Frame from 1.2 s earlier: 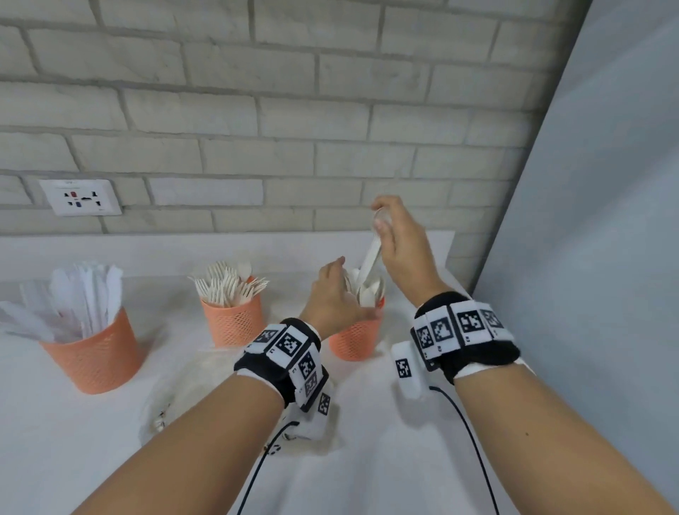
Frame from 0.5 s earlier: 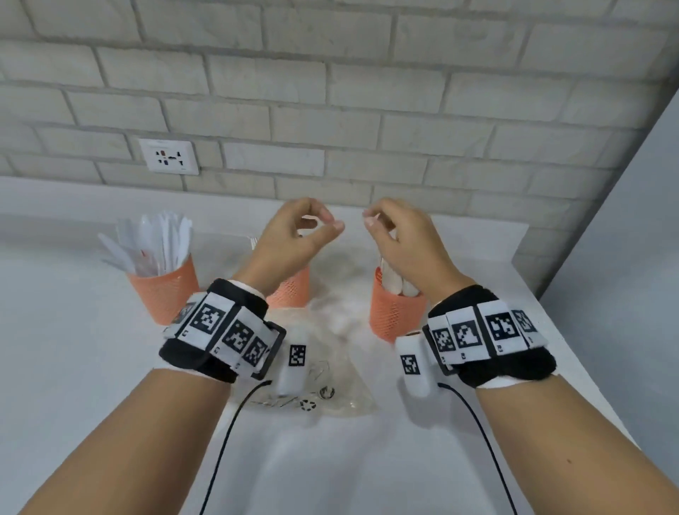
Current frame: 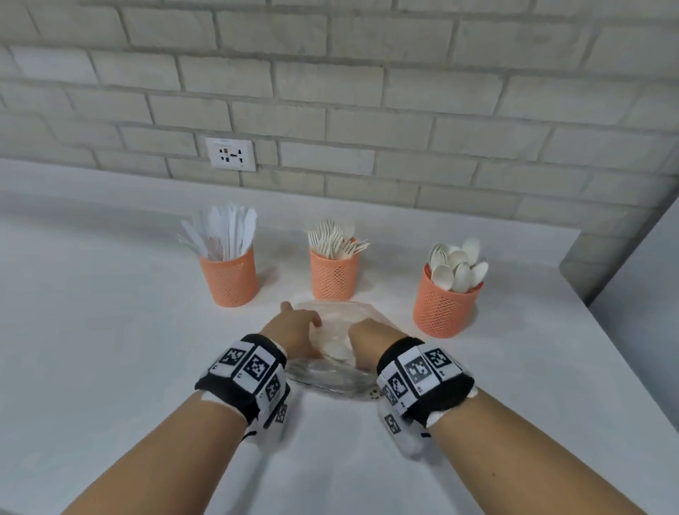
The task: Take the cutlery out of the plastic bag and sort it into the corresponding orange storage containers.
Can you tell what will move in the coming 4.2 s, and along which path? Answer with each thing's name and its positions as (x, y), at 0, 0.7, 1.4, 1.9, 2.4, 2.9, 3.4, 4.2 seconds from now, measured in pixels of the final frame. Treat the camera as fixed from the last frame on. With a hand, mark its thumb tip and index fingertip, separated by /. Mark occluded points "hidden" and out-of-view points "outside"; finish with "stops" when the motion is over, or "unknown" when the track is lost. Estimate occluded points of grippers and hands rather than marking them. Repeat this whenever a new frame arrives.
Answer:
clear plastic bag: (334, 348) (319, 333) (302, 329) (295, 339) (283, 328) stops
bunch of white plastic cutlery: hidden (334, 332) (308, 325) (344, 272) (333, 262) (256, 240) (232, 235) (258, 251)
left hand: (321, 356)/(320, 325) (292, 323)/(308, 278) (263, 283)/(272, 288) (242, 307)/(246, 305) (279, 259)/(270, 265) (274, 230)/(286, 239) (260, 238)/(258, 250) (278, 252)/(275, 281)
right hand: (355, 346)/(354, 354) (331, 353)/(323, 330) (299, 350)/(299, 327) (333, 266)/(327, 250) (309, 248)/(312, 244) (248, 277)/(249, 291) (260, 213)/(262, 204) (279, 217)/(277, 222)

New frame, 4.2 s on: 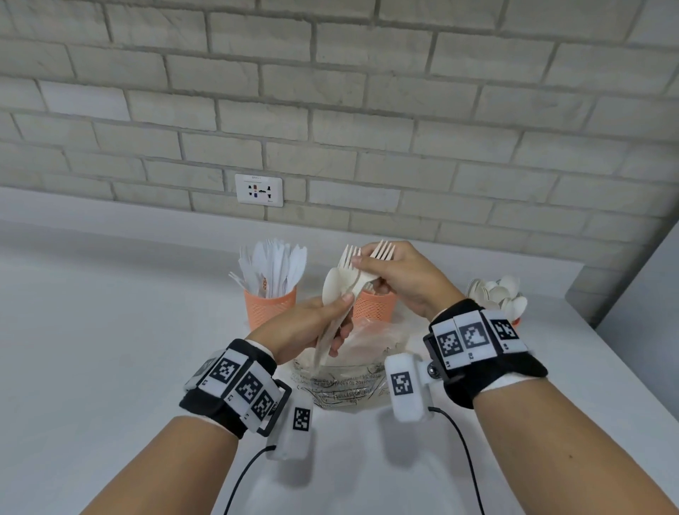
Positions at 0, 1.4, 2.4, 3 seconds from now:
bunch of white plastic cutlery: (339, 292) (371, 276) (524, 279) (485, 302)
left hand: (354, 292)/(353, 320) (385, 272)/(389, 284) (522, 335)/(462, 276) (498, 322)/(450, 269)
right hand: (352, 258)/(353, 263) (384, 227)/(372, 229) (529, 249)/(516, 245) (494, 269)/(490, 248)

